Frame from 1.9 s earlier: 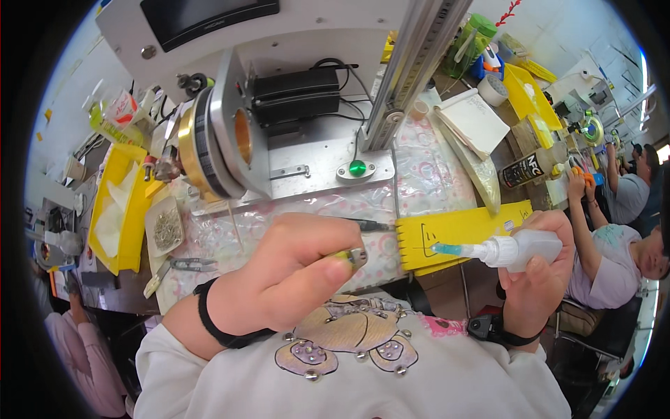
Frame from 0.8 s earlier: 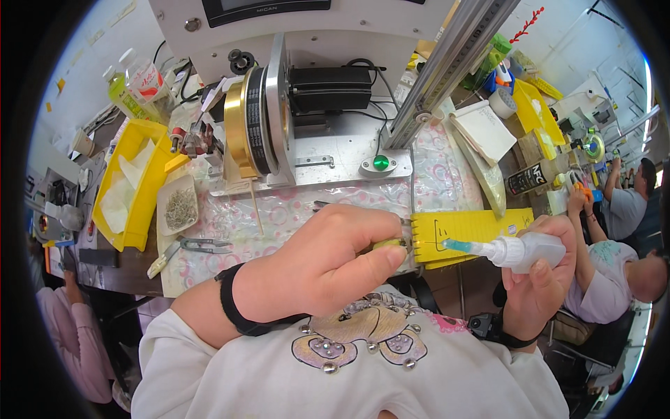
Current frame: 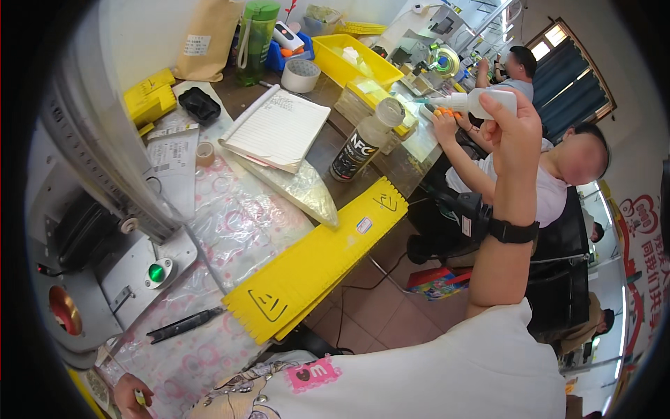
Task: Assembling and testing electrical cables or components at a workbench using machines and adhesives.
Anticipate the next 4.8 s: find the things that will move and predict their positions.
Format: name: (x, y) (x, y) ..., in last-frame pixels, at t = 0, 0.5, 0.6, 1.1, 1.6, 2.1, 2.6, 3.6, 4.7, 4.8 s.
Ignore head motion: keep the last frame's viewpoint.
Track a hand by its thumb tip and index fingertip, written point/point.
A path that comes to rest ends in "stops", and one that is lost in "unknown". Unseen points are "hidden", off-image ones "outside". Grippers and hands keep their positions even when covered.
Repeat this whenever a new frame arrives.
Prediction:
white glue bottle with teal nozzle: (484, 103) (464, 89) (461, 87) (467, 80) (480, 81) (483, 77) (411, 85) (433, 102) stops
yellow-green lighter: (139, 397) (165, 376) (153, 390) (143, 374) (149, 373) (146, 372) (170, 355) (178, 365) stops
long yellow foam boards with hooks: (319, 260) (319, 260) (319, 260) (319, 260) (319, 260) (319, 260) (319, 260) (328, 240) (431, 276) (479, 307)
left hand: (142, 404)/(148, 394) (157, 391)/(169, 371) (145, 403)/(155, 385) (138, 366)/(154, 370) (143, 385)/(157, 370) (137, 380)/(153, 371) (168, 377)/(160, 349) (288, 332)/(272, 281) (293, 366)/(329, 325) (292, 400)/(353, 386)
right hand: (482, 96)/(485, 95) (482, 90)/(483, 78) (459, 88)/(464, 78) (472, 70)/(474, 65) (490, 69)/(493, 68) (496, 67)/(498, 64) (404, 84)/(411, 77) (393, 187)/(398, 184) (503, 213)/(512, 200) (541, 241)/(544, 217)

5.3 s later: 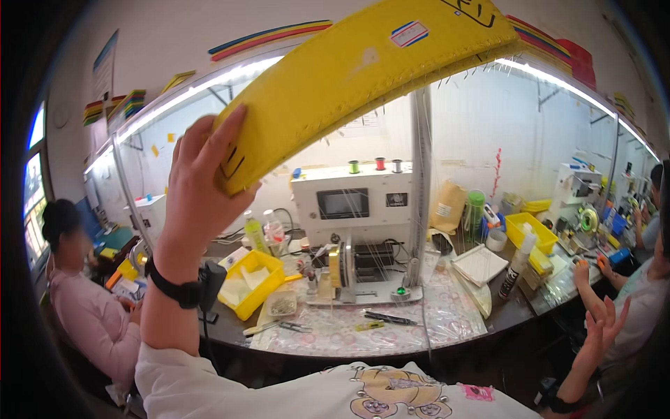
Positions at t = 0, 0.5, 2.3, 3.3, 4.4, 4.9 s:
long yellow foam boards with hooks: (361, 68) outside hidden outside (559, 90) (585, 153)
left hand: (235, 180)/(236, 109) (144, 114)/(151, 23) (97, 120)/(94, 108) (298, 5)/(305, 8) unknown

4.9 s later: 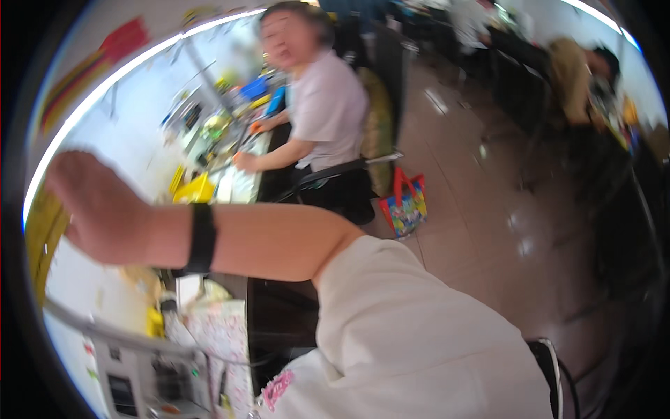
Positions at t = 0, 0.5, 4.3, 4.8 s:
bunch of clear fishing lines: hidden hidden (132, 397) (115, 407)
right hand: (72, 227)/(55, 195) (67, 281)/(53, 250) unknown

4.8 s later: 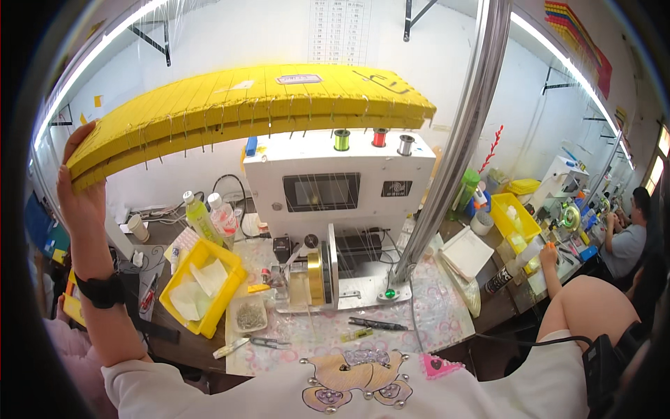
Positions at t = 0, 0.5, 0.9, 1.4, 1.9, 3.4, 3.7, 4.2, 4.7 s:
long yellow foam boards with hooks: (246, 103) (308, 71) (347, 83) outside hidden hidden hidden outside outside
bunch of clear fishing lines: (304, 168) (319, 157) (342, 189) (377, 195) outside hidden (646, 106) (524, 33) (494, 16)
left hand: (60, 170)/(89, 126) (76, 168)/(113, 107) (51, 208)/(89, 117) unknown

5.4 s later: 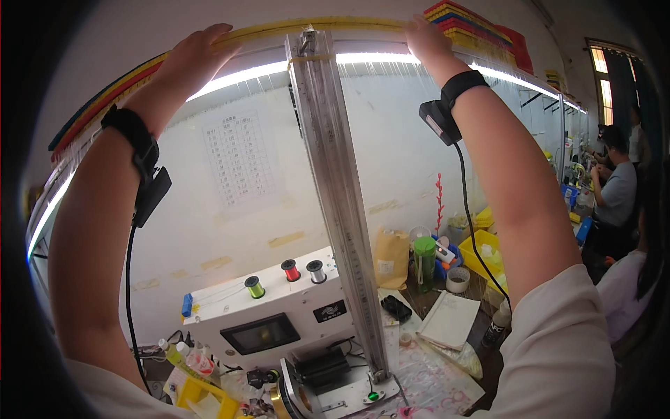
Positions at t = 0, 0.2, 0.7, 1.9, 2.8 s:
bunch of clear fishing lines: hidden hidden hidden (292, 110) (276, 118)
left hand: (223, 47)/(224, 26) (191, 61)/(199, 32) (271, 122)/(255, 131) (280, 147)/(283, 143) (221, 142)/(218, 143)
right hand: (404, 24)/(419, 19) (426, 36)/(439, 47) (383, 112)/(383, 125) (301, 121)/(292, 129) (318, 100)/(311, 105)

